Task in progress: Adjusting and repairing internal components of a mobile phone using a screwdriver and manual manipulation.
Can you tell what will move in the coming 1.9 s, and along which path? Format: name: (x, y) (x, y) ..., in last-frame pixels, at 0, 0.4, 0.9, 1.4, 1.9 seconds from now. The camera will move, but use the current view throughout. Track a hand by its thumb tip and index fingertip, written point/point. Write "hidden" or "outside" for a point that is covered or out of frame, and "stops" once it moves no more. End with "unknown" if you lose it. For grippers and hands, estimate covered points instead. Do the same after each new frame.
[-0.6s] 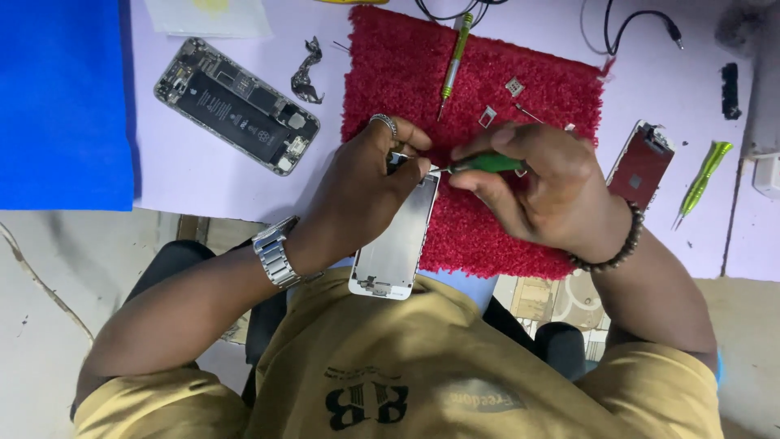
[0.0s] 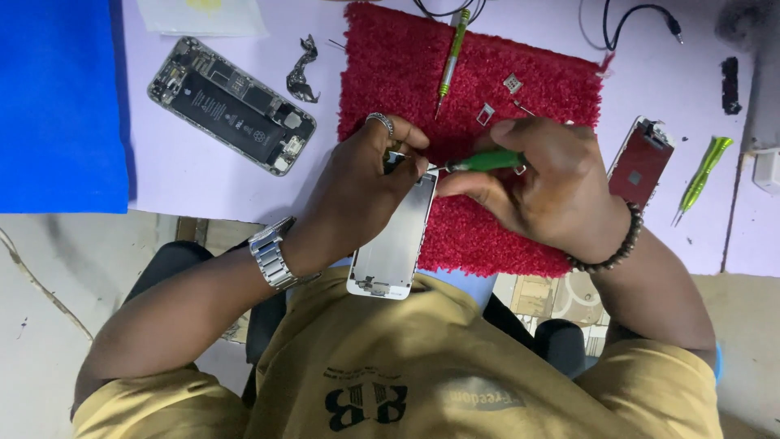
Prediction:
green-handled screwdriver: (486, 161) (484, 167) (484, 167) (609, 138) (480, 165)
left hand: (421, 160)/(425, 143) (422, 159)/(423, 144) (421, 159)/(424, 144) (427, 141)/(422, 150) (430, 159)/(414, 118)
right hand: (447, 190)/(481, 145) (451, 185)/(466, 157) (440, 186)/(487, 172) (574, 135)/(580, 81) (435, 200)/(437, 157)

